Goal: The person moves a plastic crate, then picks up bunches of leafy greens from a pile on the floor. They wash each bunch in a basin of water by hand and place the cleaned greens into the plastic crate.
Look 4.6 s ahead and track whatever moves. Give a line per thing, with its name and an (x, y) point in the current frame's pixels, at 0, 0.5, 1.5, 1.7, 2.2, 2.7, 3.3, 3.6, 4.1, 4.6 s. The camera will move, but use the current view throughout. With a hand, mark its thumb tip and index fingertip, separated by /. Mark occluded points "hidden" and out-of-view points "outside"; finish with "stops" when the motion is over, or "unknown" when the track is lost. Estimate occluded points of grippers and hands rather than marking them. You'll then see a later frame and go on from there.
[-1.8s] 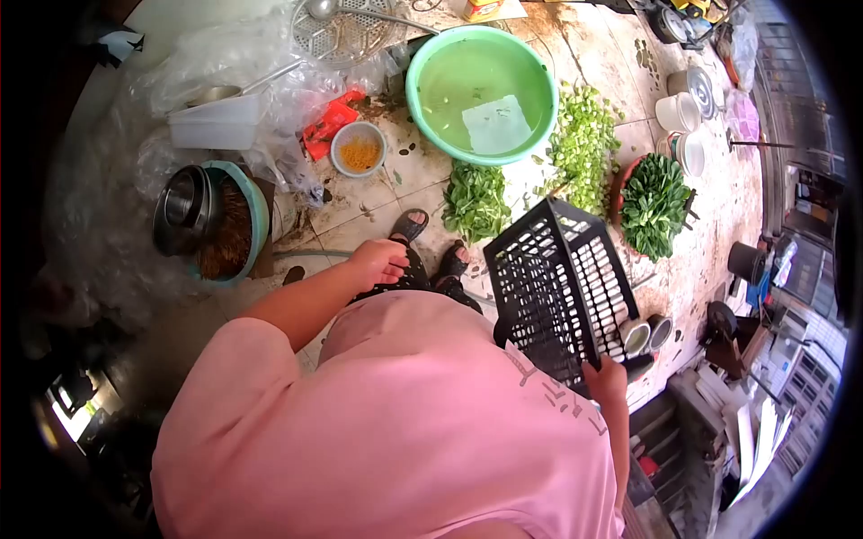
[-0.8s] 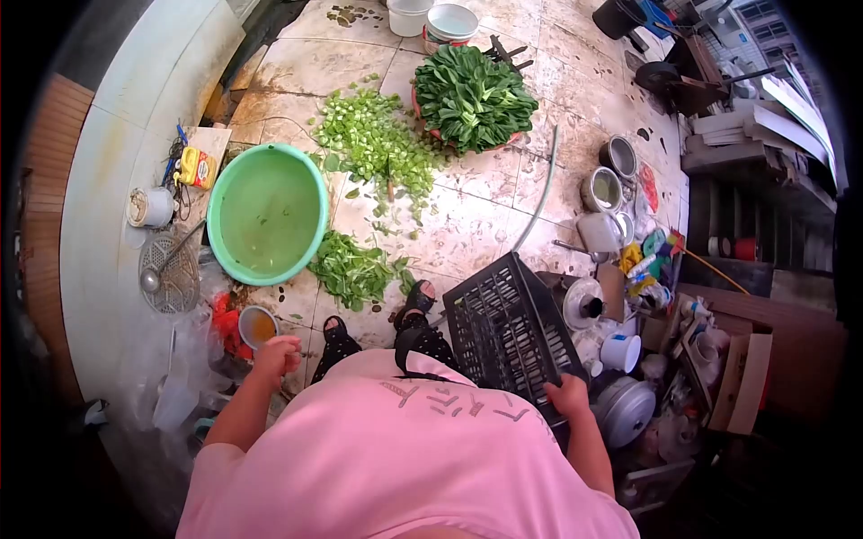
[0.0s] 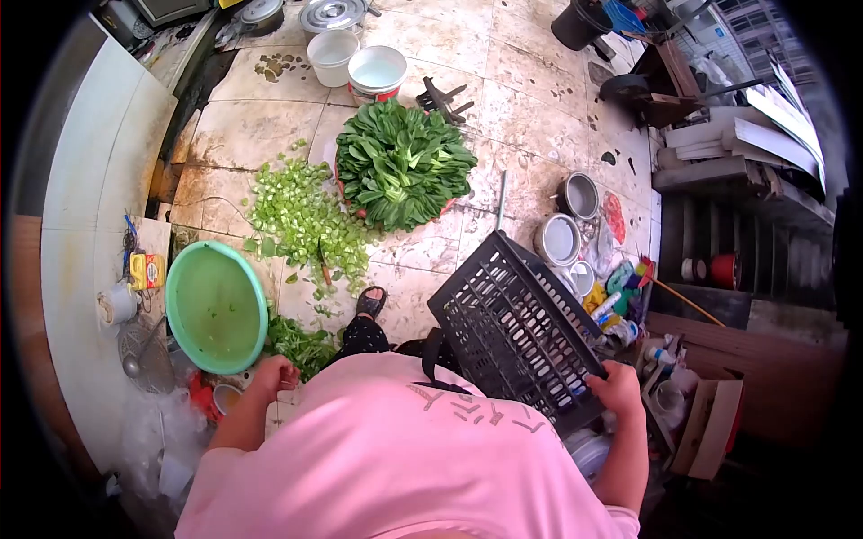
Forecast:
black plastic crate: (519, 333) (605, 218) (514, 27) (481, 16) (437, 19) (446, 34) (439, 34) stops
small dark folding stool: (444, 102) (444, 102) (444, 102) (444, 102) (444, 102) (444, 102) (441, 101) (440, 104) (456, 105) (510, 112)
left hand: (286, 365)/(289, 369) (367, 291)/(362, 290) (503, 89)/(503, 90) (516, 88)/(519, 91) (539, 101)/(540, 104) (530, 107)/(530, 110) (512, 100)/(512, 101) (508, 86)/(507, 88) (506, 86)/(505, 87) (526, 80)/(523, 80)
right hand: (590, 381)/(600, 379) (656, 257)/(659, 262) (547, 12)/(552, 13) outside (466, 11)/(467, 9) (487, 46)/(486, 44) (439, 91)/(433, 92) (431, 89)/(422, 91) (458, 92)/(453, 99) (520, 97)/(518, 102)

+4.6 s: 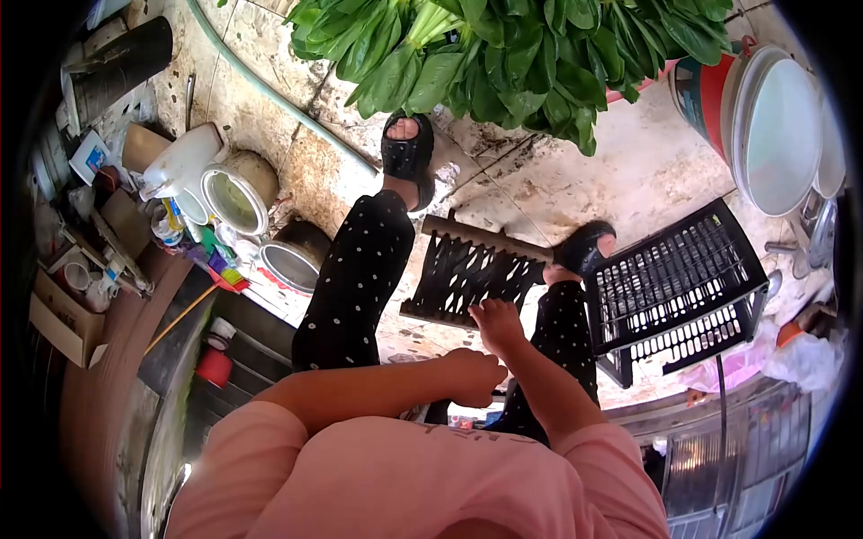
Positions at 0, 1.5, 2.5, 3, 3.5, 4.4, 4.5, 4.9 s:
red basin heaped with leafy greens: (506, 34) outside (510, 68) (513, 58) stops
left hand: (480, 399)/(490, 383) (468, 327)/(473, 316) (410, 304)/(419, 282) (486, 270)/(506, 252) (529, 231)/(556, 226) (538, 140)/(575, 98) stops
right hand: (481, 321)/(475, 309) (601, 102)/(597, 83) (531, 240)/(530, 228) (565, 245)/(568, 238) (562, 180)/(593, 163) (570, 150)/(600, 113) (568, 153)/(597, 115) (569, 150)/(593, 107)

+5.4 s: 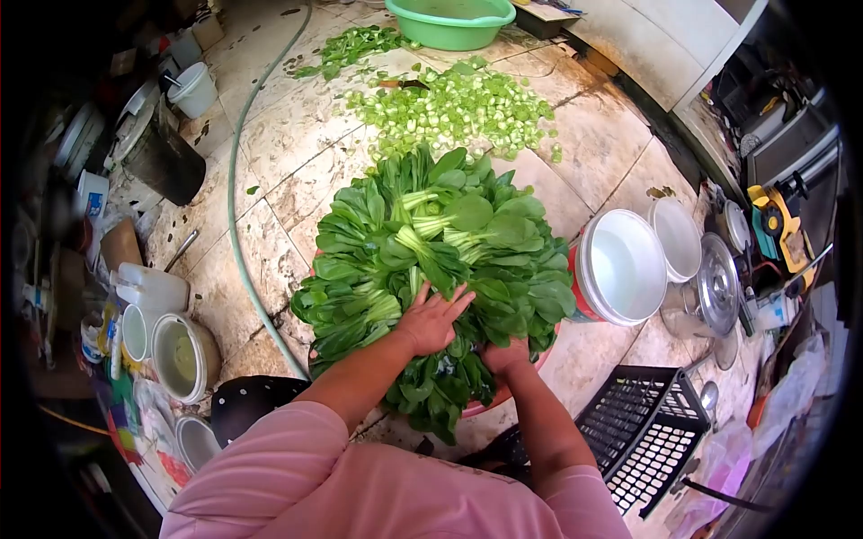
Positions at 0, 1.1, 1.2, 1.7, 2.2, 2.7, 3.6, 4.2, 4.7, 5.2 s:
bunch of bok choy: hidden (475, 351) (477, 361) (411, 356) (378, 333) (379, 329) (401, 352) (404, 332) (388, 337) (408, 354)
left hand: (448, 329)/(470, 291) (371, 416)/(387, 377) (382, 399)/(391, 361) (425, 348)/(426, 330) (395, 299)/(395, 307) (402, 310)/(401, 306) (423, 348)/(427, 323) (423, 335)/(429, 312) (406, 337)/(414, 307) (417, 354)/(436, 317)
right hand: (479, 337)/(485, 307) (480, 371)/(491, 359) (481, 381)/(491, 369) (466, 361)/(469, 350) (501, 338)/(501, 334) (500, 345)/(499, 340) (485, 359)/(476, 342) (496, 342)/(495, 330) (496, 373)/(499, 356) (424, 342)/(438, 322)

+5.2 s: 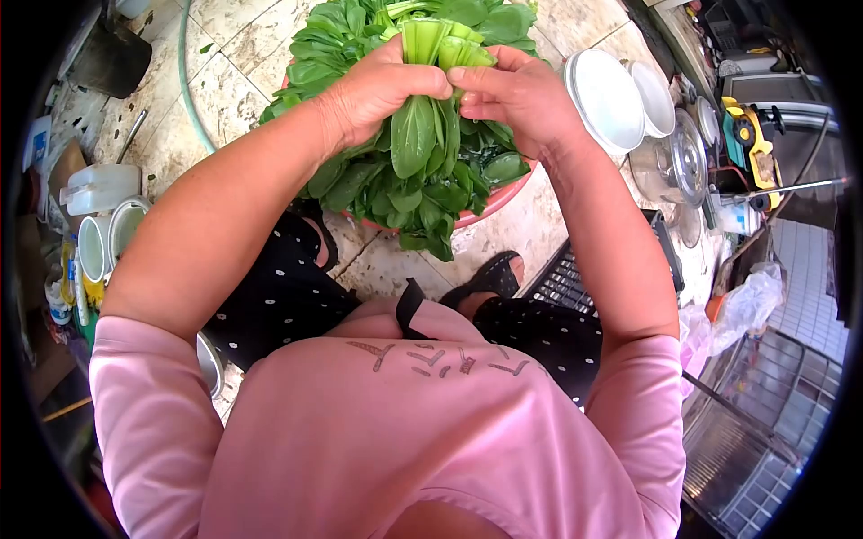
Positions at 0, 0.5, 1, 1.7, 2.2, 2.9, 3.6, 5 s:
bunch of bok choy: (429, 94) (397, 73) (415, 67) (413, 115) (423, 129) (513, 149) (518, 164) (698, 300)
left hand: (447, 79)/(461, 54) (432, 63)/(437, 44) (450, 70)/(444, 48) (446, 125)/(458, 95) (441, 121)/(457, 83) (508, 130)/(528, 85) (542, 148)/(545, 110) (643, 192)/(630, 150)
right hand: (453, 71)/(458, 66) (489, 170)/(484, 169) (487, 170)/(485, 168) (554, 169)/(552, 175) (630, 101)/(619, 94) (565, 161)/(577, 125) (543, 149)/(558, 113) (686, 298)/(733, 284)

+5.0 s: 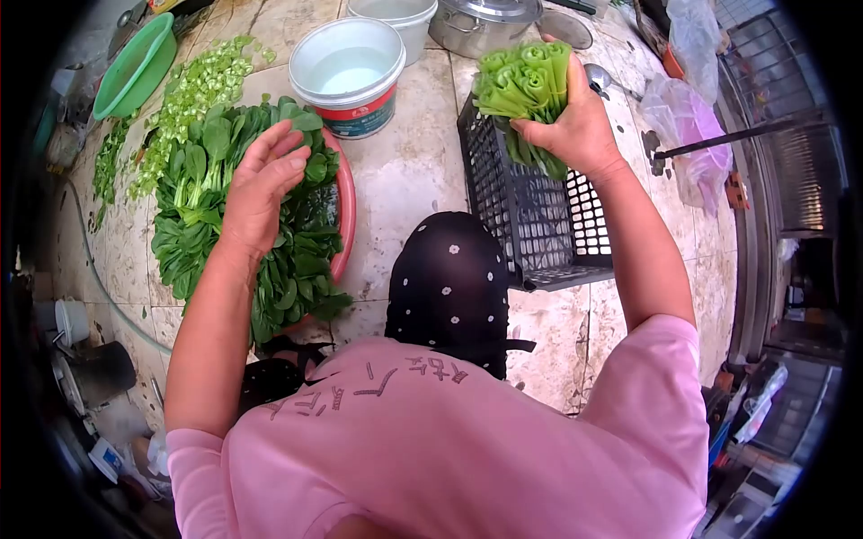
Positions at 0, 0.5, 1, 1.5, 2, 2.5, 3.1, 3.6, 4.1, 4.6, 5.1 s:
bunch of bok choy: (533, 105) (540, 240) (524, 243) hidden hidden hidden hidden hidden hidden hidden hidden
bunch of bok choy: hidden hidden hidden hidden hidden hidden (238, 283) (191, 286) (180, 283) (179, 290) (195, 282)
left hand: (295, 154)/(290, 124) (253, 245)/(249, 236) (265, 265)/(258, 254) (178, 260)/(185, 240) (183, 265)/(189, 255) (192, 273)/(198, 264) (215, 252)/(240, 244) (176, 264)/(184, 258) (166, 262)/(175, 256) (161, 269)/(172, 263) (194, 283)/(193, 265)
right hand: (518, 121)/(551, 40) (538, 255)/(516, 221) (524, 256)/(502, 233) (462, 148)/(456, 133) (307, 249)/(314, 231) (319, 231)/(323, 217) (243, 293)/(237, 272) (301, 251)/(311, 238) (303, 255)/(311, 232) (318, 248)/(324, 231) (259, 235)/(281, 227)

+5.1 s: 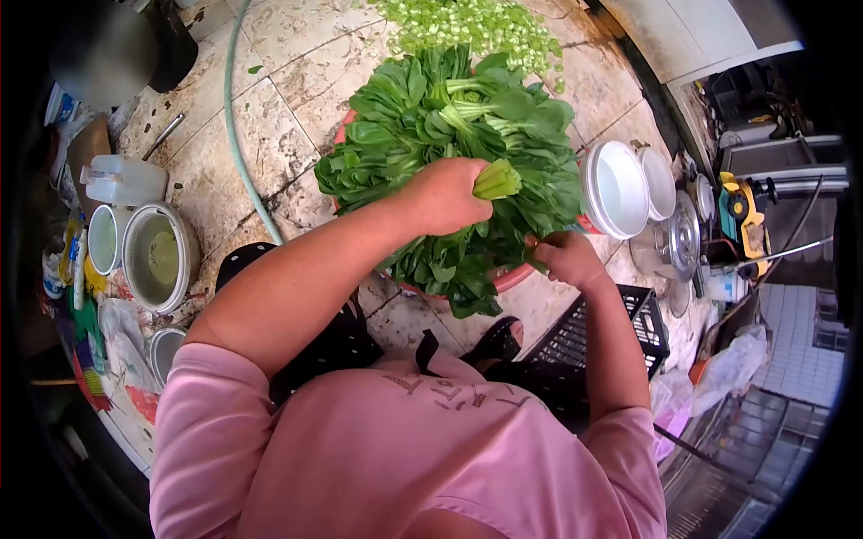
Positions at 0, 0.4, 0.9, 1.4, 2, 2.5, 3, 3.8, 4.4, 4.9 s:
bunch of bok choy: (475, 202) (492, 244) (461, 167) (470, 175) (465, 182) (478, 218) (474, 217) (468, 193) (475, 227) (468, 206)
left hand: (482, 208)/(487, 190) (492, 250)/(524, 215) (476, 167)/(471, 146) (481, 176)/(478, 151) (472, 184)/(471, 159) (488, 213)/(485, 187) (496, 225)/(499, 194) (474, 202)/(497, 169) (486, 252)/(500, 213) (498, 212)/(499, 182)
right hand: (536, 246)/(539, 256) (527, 228)/(518, 235) (453, 279)/(464, 267) (511, 260)/(505, 238) (488, 267)/(488, 255) (496, 226)/(499, 214) (517, 205)/(506, 201) (476, 262)/(476, 254) (499, 228)/(491, 225) (495, 197)/(489, 180)

